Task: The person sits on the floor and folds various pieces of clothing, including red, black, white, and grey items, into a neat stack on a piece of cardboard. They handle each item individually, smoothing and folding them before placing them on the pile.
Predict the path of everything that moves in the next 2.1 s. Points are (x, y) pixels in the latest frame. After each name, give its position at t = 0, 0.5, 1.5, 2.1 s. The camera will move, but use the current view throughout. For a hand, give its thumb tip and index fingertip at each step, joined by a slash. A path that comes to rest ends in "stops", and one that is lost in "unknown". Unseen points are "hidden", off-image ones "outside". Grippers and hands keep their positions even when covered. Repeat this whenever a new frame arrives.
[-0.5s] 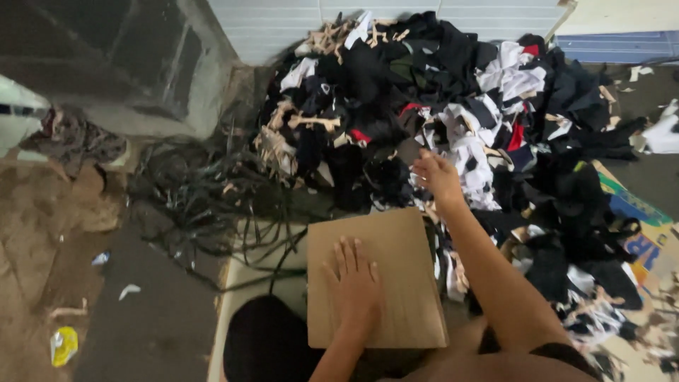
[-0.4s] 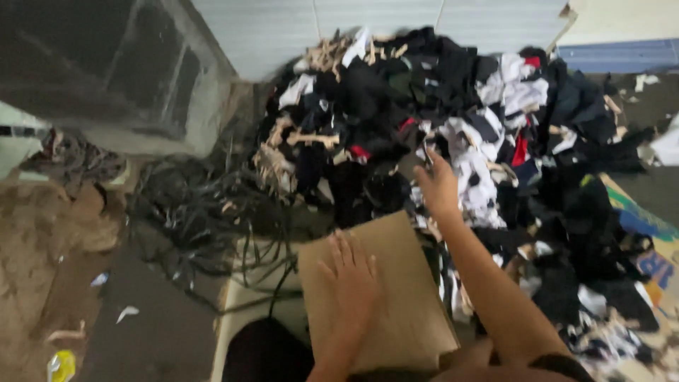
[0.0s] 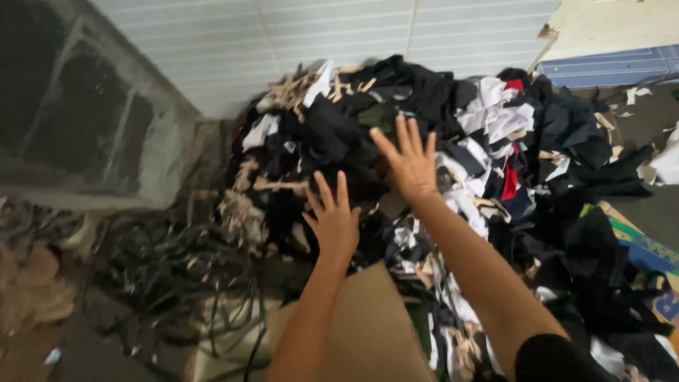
brown cardboard sheet: (350, 342) (350, 342) (357, 276) (370, 274)
bunch of black fabric scraps: (342, 143) (356, 178) (451, 222) (451, 222)
left hand: (357, 212)/(337, 175) (366, 217)/(355, 200) (375, 316)/(367, 288) (359, 296)/(338, 268)
right hand: (390, 161)/(373, 132) (397, 194)/(395, 175) (416, 278)/(422, 264) (397, 301)/(399, 275)

